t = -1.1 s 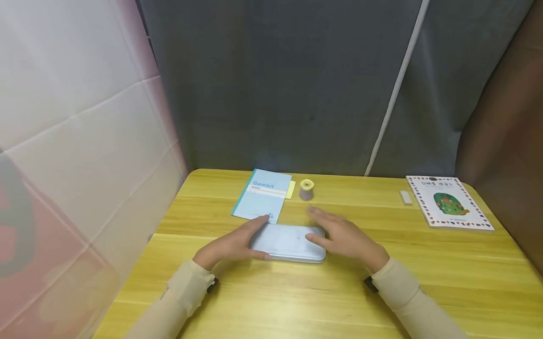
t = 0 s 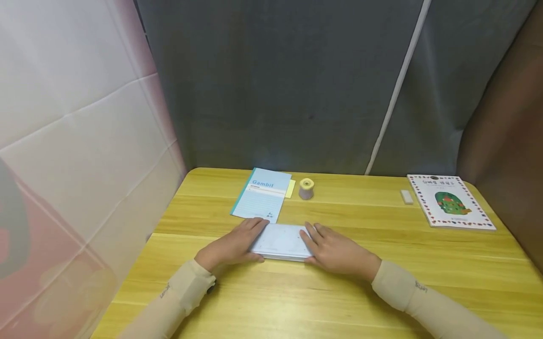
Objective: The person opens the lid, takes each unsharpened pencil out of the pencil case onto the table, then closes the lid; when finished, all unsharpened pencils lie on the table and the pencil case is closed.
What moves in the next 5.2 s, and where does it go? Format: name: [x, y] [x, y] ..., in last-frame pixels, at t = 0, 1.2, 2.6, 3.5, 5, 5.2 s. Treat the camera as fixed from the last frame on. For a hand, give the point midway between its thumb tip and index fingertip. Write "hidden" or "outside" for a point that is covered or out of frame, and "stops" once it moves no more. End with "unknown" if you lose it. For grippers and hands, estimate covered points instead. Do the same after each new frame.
light blue pencil case: [284, 241] [286, 240] [289, 232] stops
right hand: [292, 245] [295, 231] [305, 199] [311, 229] [307, 237] [308, 235]

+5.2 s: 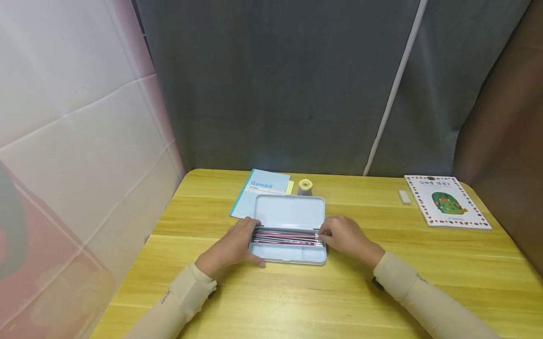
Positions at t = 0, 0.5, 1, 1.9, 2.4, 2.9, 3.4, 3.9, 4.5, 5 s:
orange-red pencil: [287, 235] [305, 232] [344, 230] [374, 232] stops
right hand: [307, 236] [324, 230] [363, 230] [391, 234] [386, 237] [382, 235] [347, 225] [315, 237] [308, 238] [306, 240]

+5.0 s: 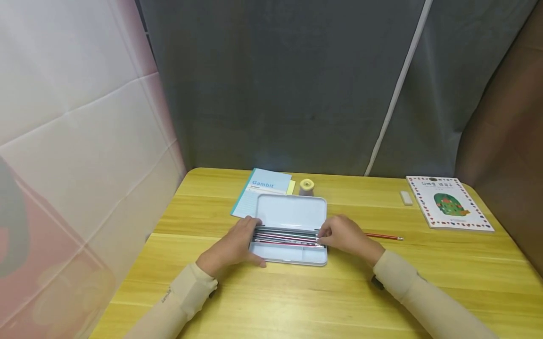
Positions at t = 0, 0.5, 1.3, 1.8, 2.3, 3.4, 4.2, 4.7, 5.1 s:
red striped pencil: hidden [287, 241] [287, 238] [291, 236] [320, 235] [370, 244] [367, 245] [388, 249] [388, 249]
right hand: [306, 240] [306, 241] [306, 240] [310, 237] [340, 235] [390, 246] [383, 249] [345, 236] [314, 239]

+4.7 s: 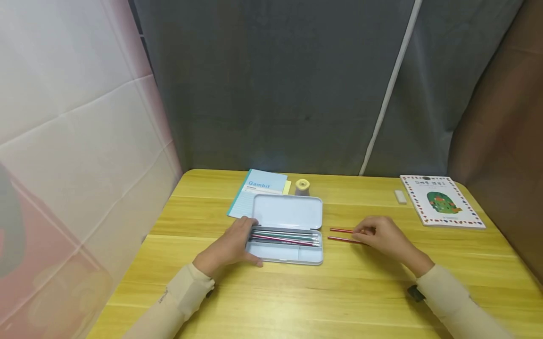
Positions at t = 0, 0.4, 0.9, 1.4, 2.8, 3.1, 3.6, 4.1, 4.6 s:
right hand: [340, 235] [310, 238] [304, 241] [303, 241] [304, 239] [305, 242] [306, 242] [305, 242] [314, 237]

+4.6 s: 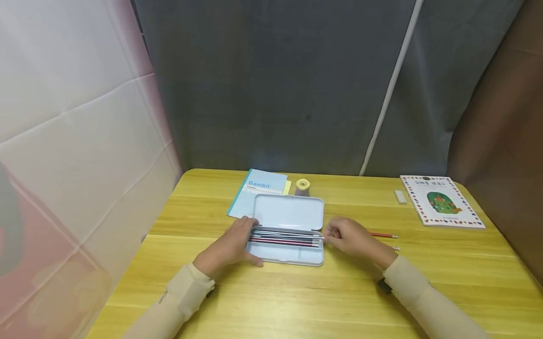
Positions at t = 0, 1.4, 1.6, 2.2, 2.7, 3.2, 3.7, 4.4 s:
dark striped pencil: [293, 236] [370, 247] [369, 250] [368, 252] [366, 253] [352, 256] stops
right hand: [314, 237] [385, 244] [386, 246] [381, 255] [380, 256] [351, 238] [314, 237] [304, 240]

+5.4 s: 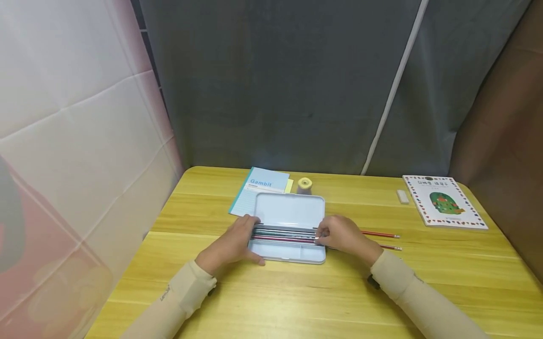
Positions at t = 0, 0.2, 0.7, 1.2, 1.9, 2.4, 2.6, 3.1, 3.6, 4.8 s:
dark striped pencil: [287, 235] [287, 236] [298, 234] [321, 238] [362, 248] [363, 254] [363, 255] [361, 257] [361, 257] [350, 256]
right hand: [305, 239] [307, 238] [319, 237] [341, 239] [386, 249] [388, 254] [386, 255] [379, 262] [375, 259] [306, 239]

